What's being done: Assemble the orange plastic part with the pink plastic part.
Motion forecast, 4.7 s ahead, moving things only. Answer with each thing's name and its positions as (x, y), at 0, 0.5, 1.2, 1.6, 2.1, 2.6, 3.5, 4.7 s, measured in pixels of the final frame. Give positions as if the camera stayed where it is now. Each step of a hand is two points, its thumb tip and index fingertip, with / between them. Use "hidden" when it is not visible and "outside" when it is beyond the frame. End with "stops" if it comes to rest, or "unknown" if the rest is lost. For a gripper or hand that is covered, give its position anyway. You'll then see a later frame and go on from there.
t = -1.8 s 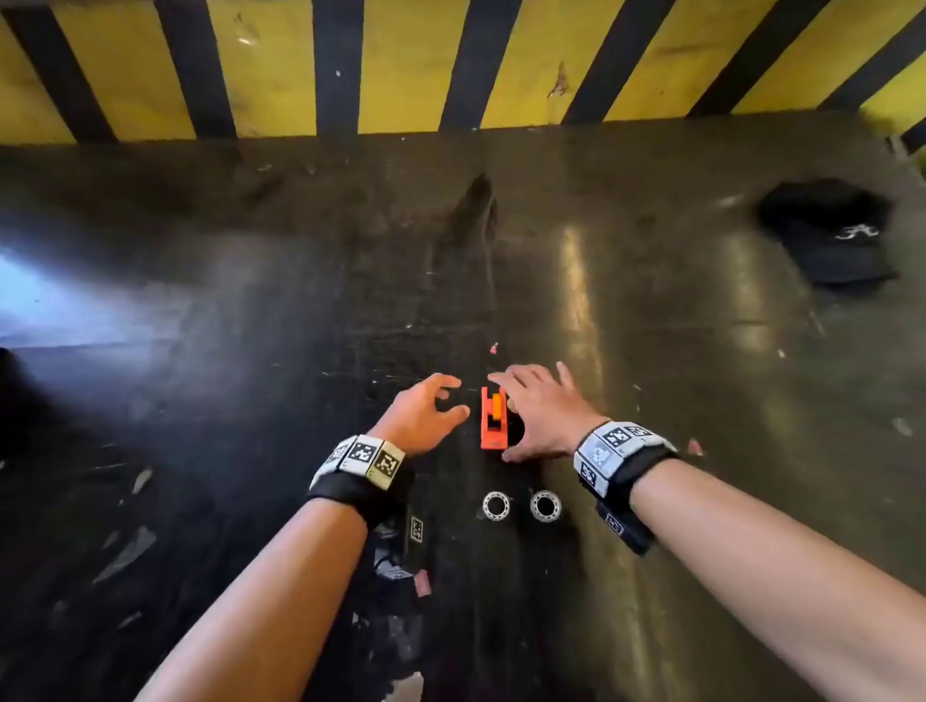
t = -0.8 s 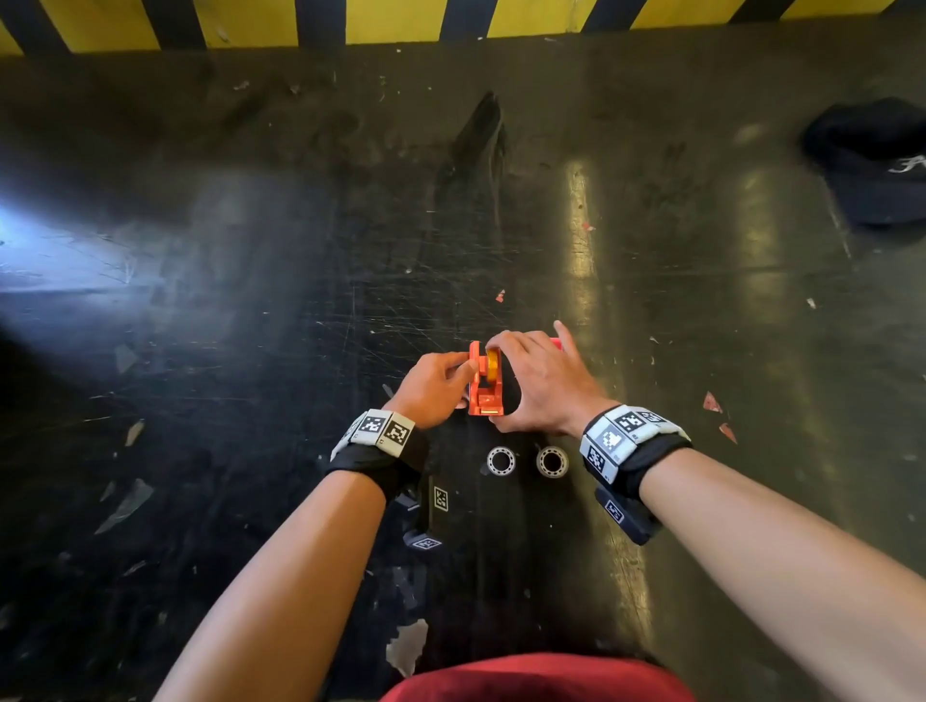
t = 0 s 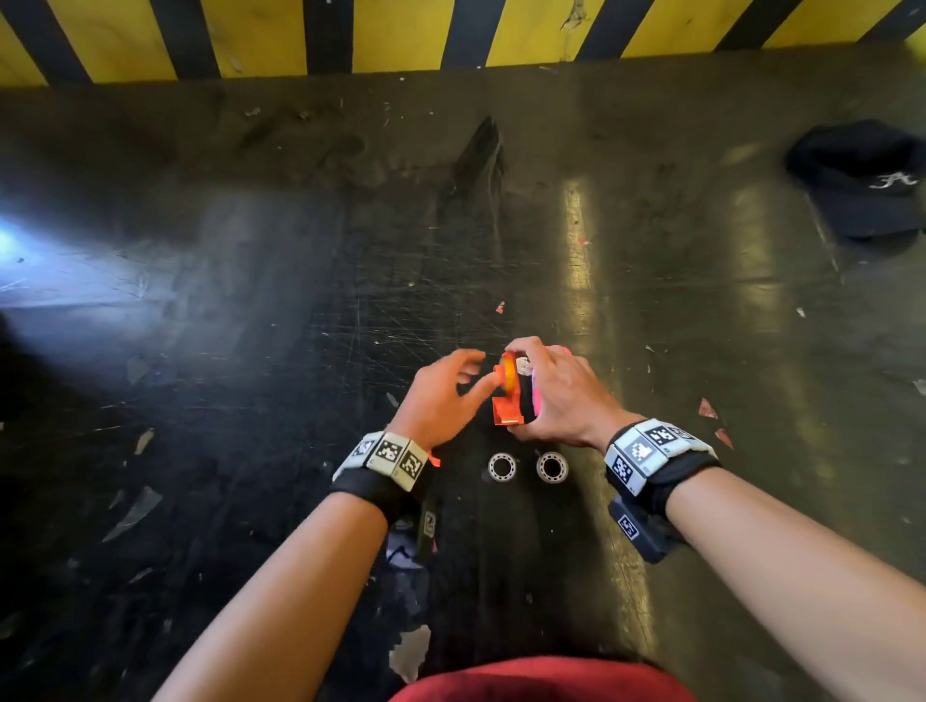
orange tape dispenser body: (509, 395) (536, 398) (547, 405) (536, 421) (525, 419) (516, 418) (515, 404) (510, 397)
orange dispenser side cover: (434, 460) (434, 460) (434, 460) (434, 460) (434, 460) (434, 460) (490, 386) (498, 394)
yellow tape roll: (508, 373) (465, 424) (463, 457) (462, 475) stops
white tape roll: (502, 468) (502, 468) (511, 426) (517, 399) (508, 394) (516, 392) (511, 379) (509, 371)
left hand: (494, 379)/(481, 358) (477, 431)/(475, 407) (519, 465)/(498, 443) (513, 417)/(513, 382) (504, 411)/(505, 376) (508, 405)/(496, 362) (492, 374)/(484, 357) (494, 374)/(500, 356)
right hand: (508, 431)/(511, 354) (533, 438)/(541, 359) (546, 446)/(557, 364) (537, 458)/(541, 373) (523, 458)/(527, 374) (513, 454)/(519, 377) (515, 436)/(521, 366) (507, 436)/(515, 358)

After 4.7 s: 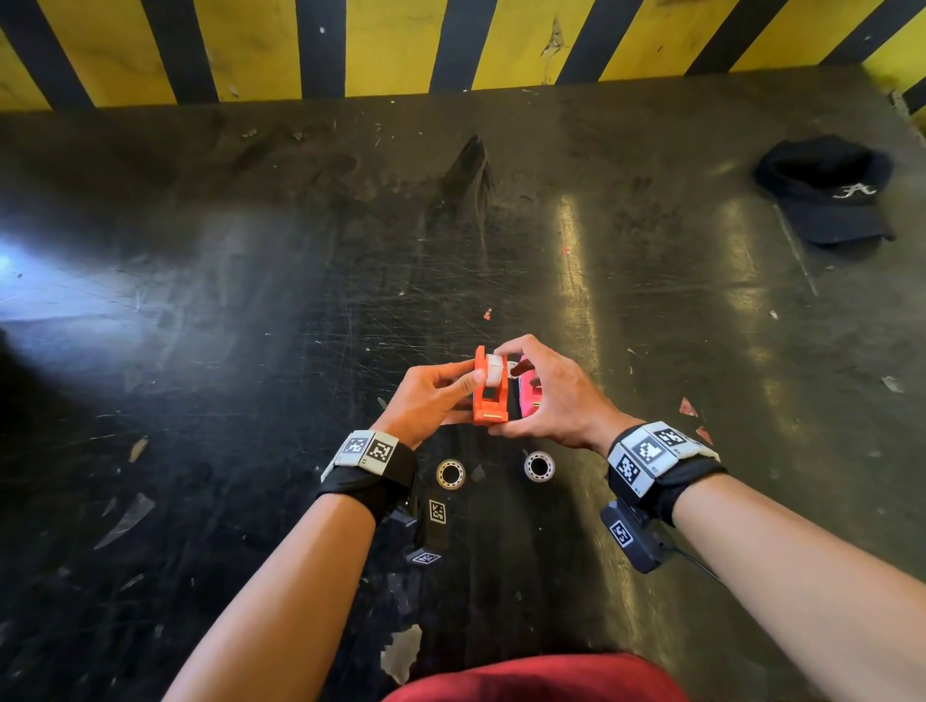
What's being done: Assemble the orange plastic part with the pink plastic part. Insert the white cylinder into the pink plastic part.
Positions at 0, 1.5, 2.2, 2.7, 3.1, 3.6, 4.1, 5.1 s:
left hand: (479, 374)/(486, 357) (499, 406)/(502, 400) (492, 435)/(501, 427) (503, 425)/(485, 366) (500, 435)/(492, 358) (500, 434)/(491, 354) (487, 415)/(491, 345) (520, 394)/(523, 356)
right hand: (493, 432)/(499, 358) (500, 444)/(494, 356) (494, 443)/(497, 355) (501, 442)/(503, 354) (502, 447)/(502, 358) (518, 446)/(500, 354) (546, 429)/(539, 342) (527, 438)/(528, 336)

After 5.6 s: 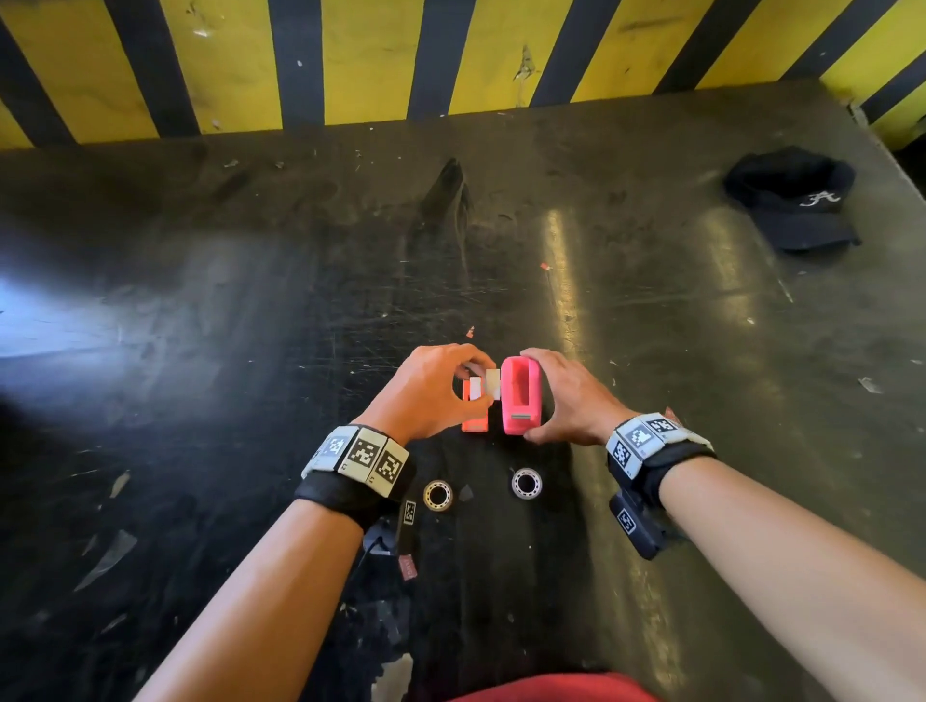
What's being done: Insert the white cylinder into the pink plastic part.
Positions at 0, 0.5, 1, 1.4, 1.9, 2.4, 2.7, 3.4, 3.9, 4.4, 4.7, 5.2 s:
white tape roll: (527, 483) (527, 483) (527, 483) (527, 483) (527, 483) (527, 483) (533, 481) (507, 404) (505, 402) (500, 391) (502, 383) (517, 380)
white tape roll: (492, 384) (480, 379) (484, 393) (481, 398) (491, 497) (489, 498) stops
clear plastic spindle: hidden (492, 379) (496, 391) (500, 398) (526, 407) (537, 412) (537, 415) (519, 404) (515, 402) hidden hidden hidden
left hand: (490, 401)/(492, 369) (478, 398)/(480, 364) (485, 415)/(485, 377) (486, 422)/(480, 383) (508, 506)/(485, 465) (538, 476)/(502, 474) (552, 478)/(508, 477) (501, 431)/(513, 385) (503, 422)/(506, 381) (498, 408)/(498, 374) (500, 400)/(499, 369) (514, 400)/(514, 361)
right hand: (524, 443)/(524, 353) (514, 419)/(524, 346) (494, 398)/(495, 391) (503, 402)/(510, 402) (529, 408)/(533, 410) (545, 412)/(549, 414) (547, 415)/(550, 416) (519, 410)/(522, 409) (515, 406)/(516, 405) (528, 450)/(521, 358) (522, 438)/(519, 355) (515, 442)/(518, 347)

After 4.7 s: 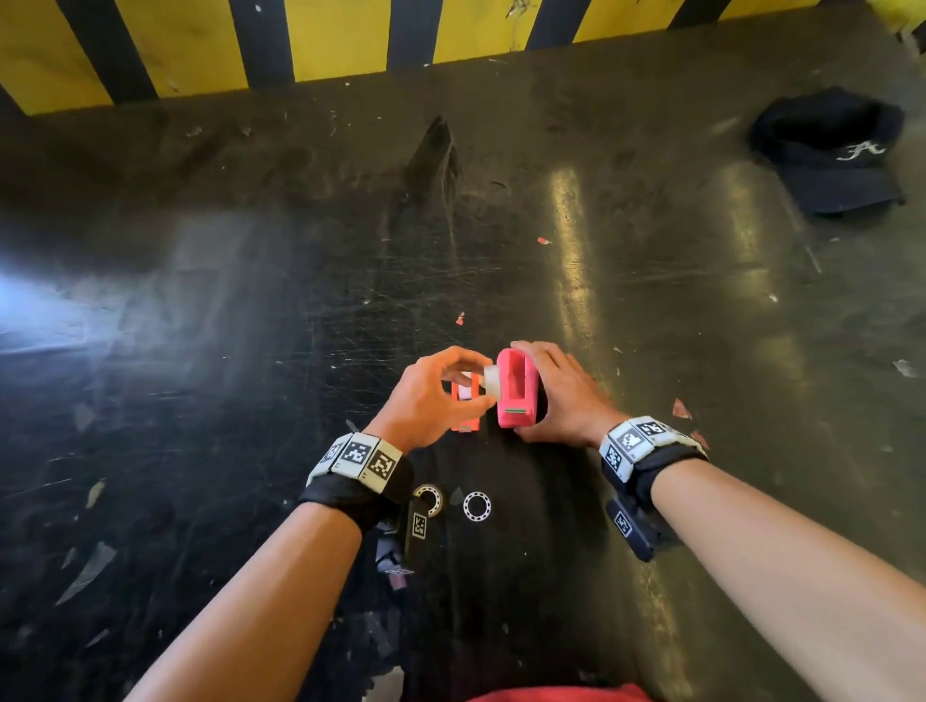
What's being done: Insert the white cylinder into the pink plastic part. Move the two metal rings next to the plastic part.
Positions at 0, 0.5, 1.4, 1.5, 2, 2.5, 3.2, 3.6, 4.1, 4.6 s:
pink tape dispenser: (517, 388) (509, 395) (503, 396) (504, 397) (501, 405) (508, 393) (511, 392) (513, 384) stops
yellow tape roll: (428, 501) (428, 501) (428, 501) (428, 501) (428, 501) (428, 501) (432, 496) (429, 502) (385, 434) (390, 403)
white tape roll: (492, 382) (508, 379) (503, 382) (504, 383) (498, 392) (510, 380) stops
white tape roll: (476, 507) (476, 507) (476, 507) (476, 507) (476, 507) (476, 507) (476, 507) (478, 505) (434, 417) (421, 397)
left hand: (489, 402)/(488, 366) (504, 404)/(504, 359) (499, 385)/(499, 377) (499, 393)/(500, 387) (493, 437)/(496, 429) (475, 429)/(486, 424) (439, 514)/(439, 461) (427, 523)/(433, 482) (394, 453)/(390, 421) (405, 415)/(388, 387)
right hand: (516, 437)/(513, 346) (506, 449)/(509, 341) (504, 449)/(504, 361) (504, 450)/(505, 363) (496, 456)/(501, 376) (507, 443)/(510, 360) (512, 444)/(511, 349) (480, 528)/(465, 491) (430, 431)/(424, 408) (407, 410)/(407, 378)

